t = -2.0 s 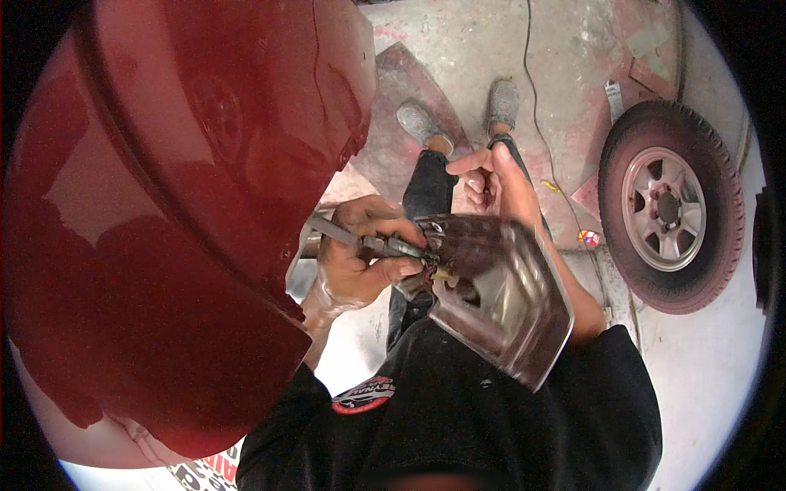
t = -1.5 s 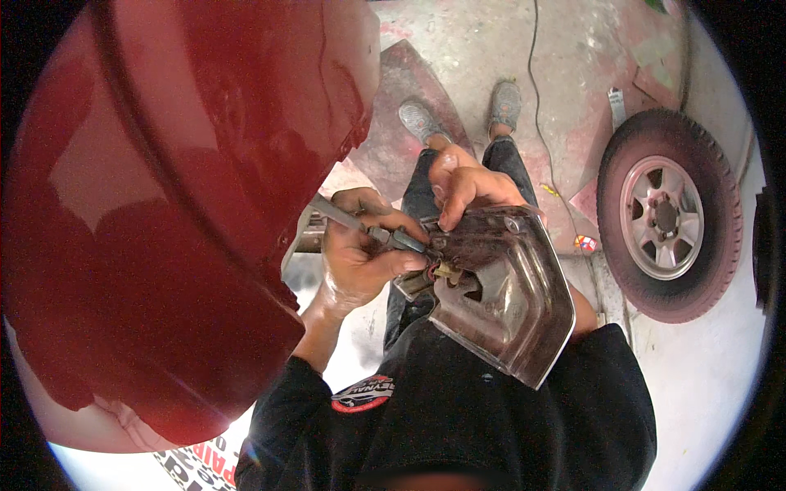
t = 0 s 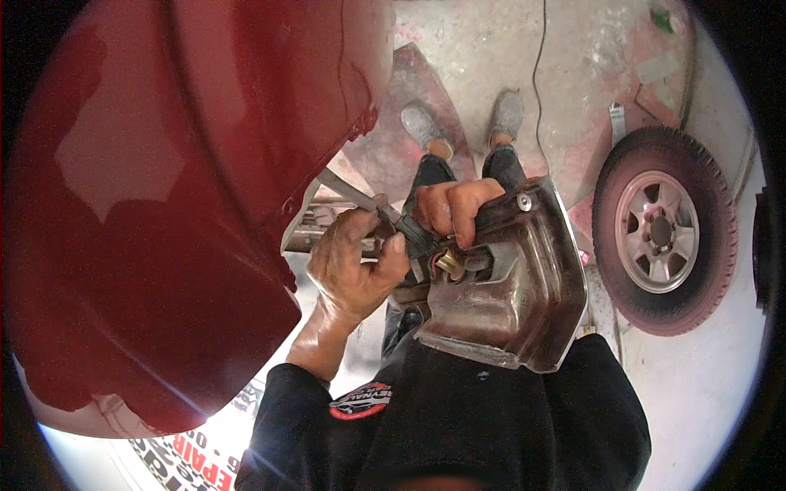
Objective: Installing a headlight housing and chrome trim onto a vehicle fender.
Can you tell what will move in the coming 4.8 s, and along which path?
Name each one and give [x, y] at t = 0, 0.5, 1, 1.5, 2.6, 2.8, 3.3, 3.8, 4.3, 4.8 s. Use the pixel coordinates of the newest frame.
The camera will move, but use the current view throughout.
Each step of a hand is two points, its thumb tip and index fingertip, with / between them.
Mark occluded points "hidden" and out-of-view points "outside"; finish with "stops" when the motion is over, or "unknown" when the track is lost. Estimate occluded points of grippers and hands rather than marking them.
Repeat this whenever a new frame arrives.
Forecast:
chrome-trimmed corner light housing: [504, 280] [481, 265] [538, 233] [507, 219] [480, 203] [511, 209] [516, 226] [531, 208] [464, 318] [397, 336]
gray wiring connector with cable: [399, 222] [372, 216] [378, 222] [378, 222] [378, 222] [378, 222] [387, 233] [389, 229] [380, 259] [366, 250]
left hand: [397, 235]/[374, 202] [377, 228]/[350, 195] [334, 190]/[391, 179] [331, 151]/[438, 115] [314, 131]/[422, 103] [323, 179]/[428, 133] [395, 243]/[391, 205] [408, 248]/[398, 194] [383, 253]/[391, 208] [389, 249]/[396, 220]
right hand: [517, 223]/[463, 244] [504, 156]/[440, 225] [439, 142]/[413, 192] [422, 136]/[400, 168] [434, 120]/[422, 167] [451, 134]/[440, 178] [499, 183]/[468, 200] [509, 164]/[478, 203] [483, 281]/[456, 250] [404, 357]/[434, 298]

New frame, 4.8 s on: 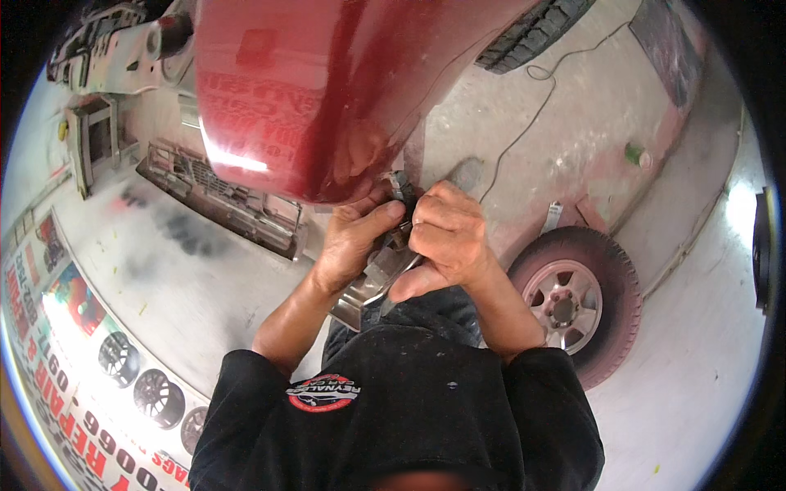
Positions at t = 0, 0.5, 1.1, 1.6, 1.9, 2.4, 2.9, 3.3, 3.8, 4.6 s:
chrome-trimmed corner light housing: [378, 280] [399, 266] [399, 274] [399, 277] [400, 280] [404, 250] [394, 223] [404, 212] [390, 170] [367, 176]
gray wiring connector with cable: [400, 187] [402, 191] [421, 191] [428, 190] [432, 181] [450, 167] stops
left hand: [399, 203]/[408, 186] [395, 212]/[407, 174] [407, 220]/[418, 166] [410, 221]/[421, 171] [404, 217]/[415, 169] [357, 202]/[395, 170] [351, 299]/[336, 212] [389, 254]/[368, 211] [419, 218]/[339, 170] [387, 199]/[317, 172]
right hand: [388, 295]/[433, 246] [530, 197]/[479, 199] [453, 252]/[450, 230] [441, 255]/[452, 245] [449, 233]/[460, 237] [463, 183]/[463, 201] [464, 167]/[436, 190] [461, 166]/[426, 165] [450, 137]/[414, 143] [425, 135]/[393, 138]

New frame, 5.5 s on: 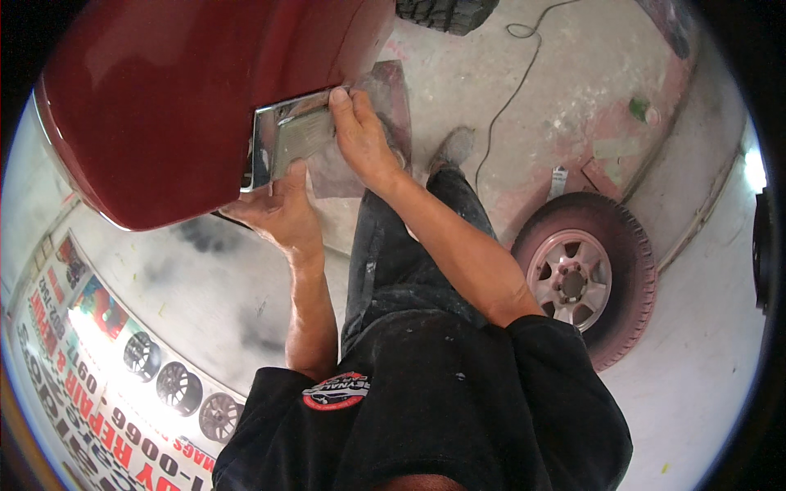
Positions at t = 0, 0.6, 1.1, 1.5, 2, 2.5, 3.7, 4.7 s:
chrome-trimmed corner light housing: [292, 141] [302, 186] [326, 149] [339, 149] [348, 139] [329, 146] [268, 101] [271, 126]
left hand: [293, 163]/[232, 167] [298, 183]/[234, 181] [314, 176]/[258, 156] [327, 182]/[277, 153] [345, 160]/[281, 145] [368, 138]/[309, 132] [301, 113]/[237, 147] [294, 152]/[235, 155]
right hand: [337, 93]/[335, 105] [359, 96]/[345, 107] [367, 129]/[356, 112] [369, 122]/[365, 104] [390, 102]/[381, 91] [397, 91]/[397, 75] [335, 86]/[344, 84] [335, 111]/[343, 101]

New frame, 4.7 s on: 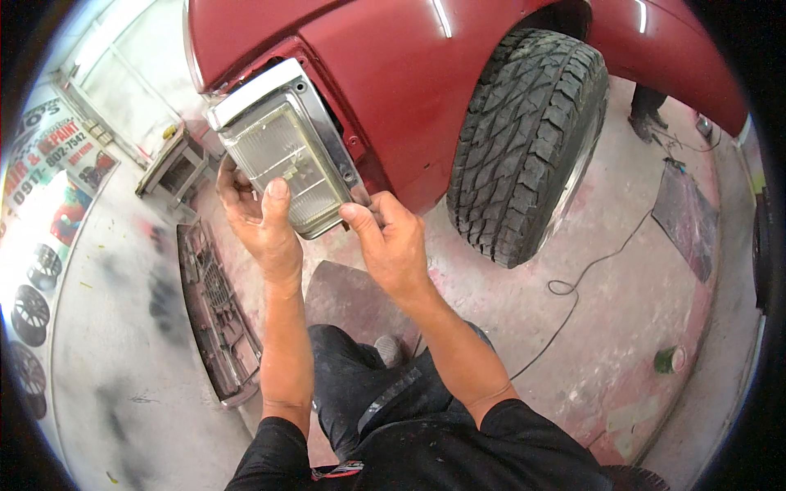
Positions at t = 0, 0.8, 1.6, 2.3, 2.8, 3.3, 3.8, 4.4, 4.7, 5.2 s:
chrome-trimmed corner light housing: [285, 153] [293, 132] [293, 137] [291, 135] [289, 133] [293, 130] [294, 131] [296, 131] [296, 141] [313, 174]
left hand: [279, 180]/[239, 151] [284, 147]/[239, 137] [276, 145]/[240, 135] [285, 142]/[238, 135] [281, 145]/[238, 136] [298, 143]/[241, 137] [290, 140]/[240, 133] [286, 138]/[239, 133] [275, 144]/[240, 135] [275, 143]/[273, 128]
right hand: [346, 203]/[360, 213] [355, 172]/[364, 196] [428, 320]/[423, 316] [443, 337]/[436, 328] [451, 338]/[444, 335] [450, 336]/[443, 340] [441, 340]/[433, 342] stops

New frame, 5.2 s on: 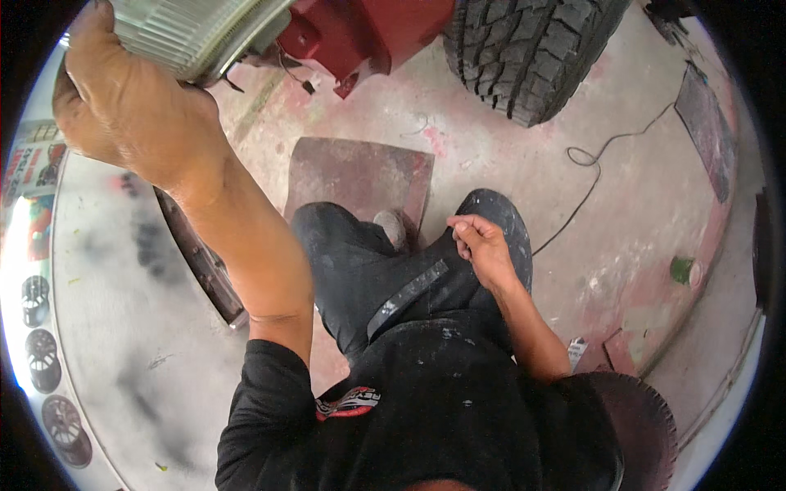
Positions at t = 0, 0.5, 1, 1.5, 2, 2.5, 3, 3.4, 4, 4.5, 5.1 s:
chrome-trimmed corner light housing: [196, 22] [184, 23] outside outside outside [162, 11] outside outside outside outside outside
small metal screw: [451, 225] [454, 221] [471, 166] hidden hidden outside hidden hidden hidden hidden hidden
left hand: [100, 14]/outside [95, 21]/[107, 18] [109, 9]/[86, 43] [142, 7]/[95, 40] [147, 30]/[99, 54] [135, 54]/[107, 62] [139, 20]/[91, 52] [142, 9]/[91, 55] [137, 11]/[90, 51] [136, 8]/[87, 52] [136, 6]/[82, 46]
right hand: [458, 224]/[448, 224] [462, 221]/[455, 219] [478, 169]/[467, 155] unknown

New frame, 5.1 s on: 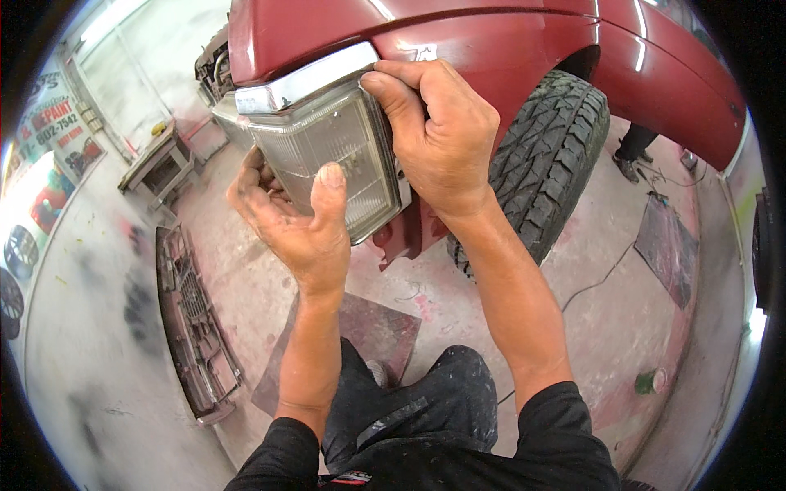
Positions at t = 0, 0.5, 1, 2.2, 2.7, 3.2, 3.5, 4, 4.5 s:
left hand: [323, 164]/[263, 145] [334, 165]/[252, 139] [332, 153]/[248, 119] [327, 151]/[244, 123] [328, 153]/[246, 123] [331, 154]/[247, 120] [332, 152]/[250, 116] [307, 149]/[250, 119] [329, 151]/[245, 121]
right hand: [370, 83]/[384, 78] [366, 83]/[384, 79] [368, 78]/[388, 80] [381, 91]/[385, 77] [373, 88]/[382, 73] [372, 88]/[386, 79] [382, 82]/[387, 65] [392, 189]/[411, 169] [374, 86]/[383, 71]

